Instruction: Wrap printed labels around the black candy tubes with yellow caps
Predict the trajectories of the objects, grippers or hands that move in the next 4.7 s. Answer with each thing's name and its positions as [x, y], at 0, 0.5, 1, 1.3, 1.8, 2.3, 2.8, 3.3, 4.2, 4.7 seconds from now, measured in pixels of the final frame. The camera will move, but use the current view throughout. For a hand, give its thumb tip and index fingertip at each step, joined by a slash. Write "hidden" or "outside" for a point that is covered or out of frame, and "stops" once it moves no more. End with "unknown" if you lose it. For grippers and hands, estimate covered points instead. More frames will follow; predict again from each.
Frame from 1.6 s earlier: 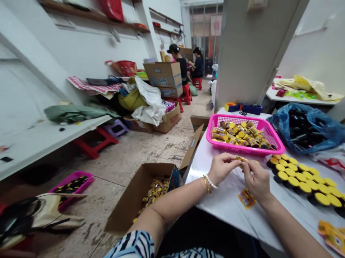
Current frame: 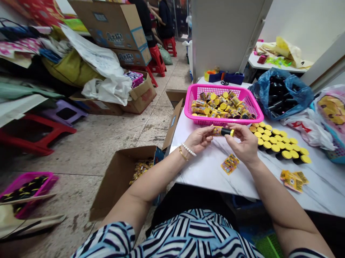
black candy tube with yellow cap: [226, 132] [228, 129] [216, 134] [217, 134] [218, 140] [217, 140] [219, 136] [217, 138] [217, 133] [218, 137]
yellow printed label sleeve: [217, 130] [224, 128] [214, 133] [214, 133] [216, 139] [216, 140] [219, 135] [215, 136] [216, 133] [217, 136]
left hand: [215, 126]/[216, 128] [215, 126]/[215, 123] [221, 136]/[220, 134] [221, 134]/[220, 133] [220, 131]/[219, 138] [220, 129]/[219, 140] [220, 130]/[220, 138] [223, 134]/[221, 143] [220, 132]/[218, 130] [217, 129]/[220, 136]
right hand: [226, 136]/[230, 129] [227, 135]/[233, 128] [221, 140]/[221, 132] [219, 141]/[221, 135] [222, 144]/[221, 135] [220, 142]/[221, 136] [221, 140]/[221, 135] [221, 141]/[222, 137] [218, 139]/[219, 128] [220, 138]/[220, 134]

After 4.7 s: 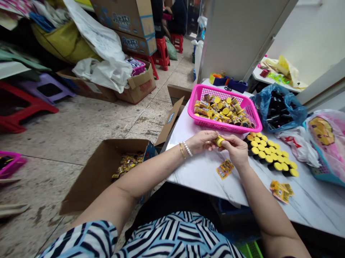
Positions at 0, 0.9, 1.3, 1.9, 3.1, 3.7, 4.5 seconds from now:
black candy tube with yellow cap: [219, 141] [219, 141] [223, 128] hidden hidden hidden hidden
yellow printed label sleeve: [218, 140] [218, 141] [222, 127] hidden hidden hidden hidden
black candy tube with yellow cap: hidden hidden hidden [257, 155] [234, 142] [234, 142] hidden
yellow printed label sleeve: hidden hidden hidden [229, 169] [218, 134] [223, 137] [225, 137]
left hand: [221, 133]/[221, 141] [220, 132]/[216, 137] [217, 128]/[214, 130] [231, 164]/[228, 166] [217, 131]/[215, 130] [221, 132]/[215, 140] [220, 130]/[216, 136]
right hand: [221, 142]/[222, 139] [216, 143]/[218, 136] [222, 129]/[222, 125] [255, 154]/[259, 152] [222, 137]/[225, 134] [227, 140]/[223, 138] [230, 137]/[227, 144]

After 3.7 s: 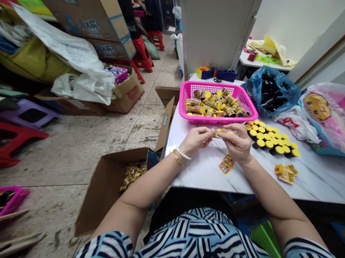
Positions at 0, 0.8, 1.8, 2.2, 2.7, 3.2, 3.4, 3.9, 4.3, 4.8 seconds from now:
black candy tube with yellow cap: [230, 134] hidden [228, 131] [224, 128] [223, 131] [223, 131] [218, 135] [215, 134] [214, 133] [217, 138]
left hand: [215, 129]/[212, 136] [214, 126]/[211, 133] [212, 129]/[213, 129] [211, 127]/[210, 127] [212, 127]/[210, 128] [216, 130]/[214, 124] [219, 137]/[217, 133] [220, 139]/[218, 131] [220, 138]/[217, 133] [216, 127]/[217, 136]
right hand: [223, 135]/[219, 133] [226, 131]/[224, 138] [229, 134]/[231, 128] [227, 132]/[229, 123] [224, 134]/[228, 127] [225, 138]/[228, 127] [221, 140]/[221, 131] [219, 139]/[219, 132] [218, 140]/[219, 132] [221, 139]/[221, 133]

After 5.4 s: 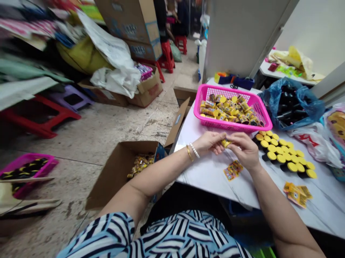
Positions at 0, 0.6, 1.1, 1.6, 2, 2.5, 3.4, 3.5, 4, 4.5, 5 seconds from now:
black candy tube with yellow cap: [225, 143] [225, 142] [231, 130] hidden hidden hidden hidden hidden hidden hidden hidden
yellow printed label sleeve: [224, 143] [224, 141] [231, 129] hidden hidden hidden hidden hidden hidden hidden hidden
black candy tube with yellow cap: hidden hidden hidden hidden [257, 142] [245, 145] [246, 142] [246, 142] [244, 138] [237, 138] [238, 141]
yellow printed label sleeve: hidden hidden hidden [233, 171] [237, 168] [231, 141] [231, 139] [229, 139] [226, 135] [226, 136] [227, 138]
left hand: [228, 133]/[226, 144] [225, 133]/[225, 140] [222, 127]/[225, 136] [232, 169]/[230, 164] [236, 170]/[237, 169] [229, 140]/[227, 140] [234, 141]/[231, 139] [232, 138]/[228, 138] [224, 134]/[224, 135] [226, 133]/[224, 134] [227, 135]/[226, 136]
right hand: [228, 145]/[228, 140] [227, 145]/[225, 138] [231, 132]/[229, 125] [256, 140]/[258, 140] [257, 138]/[256, 136] [243, 140]/[246, 142] [233, 145]/[231, 149] [231, 146]/[230, 145] [242, 142]/[243, 135] [238, 141]/[239, 133] [236, 144]/[239, 138]

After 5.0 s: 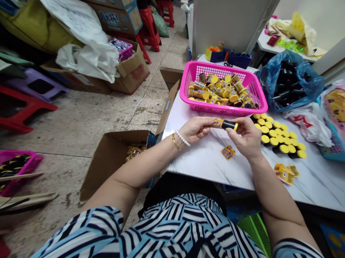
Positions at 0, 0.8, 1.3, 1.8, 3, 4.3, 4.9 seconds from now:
black candy tube with yellow cap: [230, 125] [228, 125] [222, 125] [218, 130] [218, 131] [220, 129] [212, 87]
yellow printed label sleeve: [218, 123] [218, 120] [221, 124] [217, 129] [217, 129] [218, 127] [210, 87]
left hand: [217, 119]/[217, 121] [221, 121]/[219, 119] [222, 121]/[220, 122] [225, 124]/[219, 129] [222, 121]/[220, 132] [224, 122]/[219, 131] [223, 106]/[219, 95]
right hand: [227, 129]/[231, 122] [224, 132]/[229, 120] [225, 130]/[224, 122] [220, 134]/[220, 121] [222, 133]/[222, 128] [222, 133]/[224, 117] [233, 148]/[233, 146]

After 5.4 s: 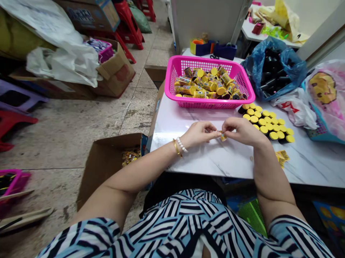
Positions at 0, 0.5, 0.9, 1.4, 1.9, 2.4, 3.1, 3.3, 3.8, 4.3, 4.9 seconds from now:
yellow printed label sleeve: [223, 135] [217, 130] [216, 122] [208, 123] [214, 121] [214, 119] [211, 118] [212, 121] [208, 119] [205, 114] [206, 115]
black candy tube with yellow cap: hidden hidden hidden hidden hidden hidden hidden [251, 130] [220, 111] [214, 116] [213, 118]
left hand: [222, 135]/[218, 133] [221, 125]/[217, 130] [212, 111]/[207, 117] [211, 117]/[208, 119] [213, 116]/[212, 120] [218, 120]/[215, 121] [209, 113]/[208, 117] [210, 116]/[210, 119] [209, 113]/[208, 116] [205, 108]/[201, 111] [204, 111]/[204, 112]
right hand: [226, 133]/[224, 134] [222, 126]/[219, 125] [214, 118]/[217, 121] unknown

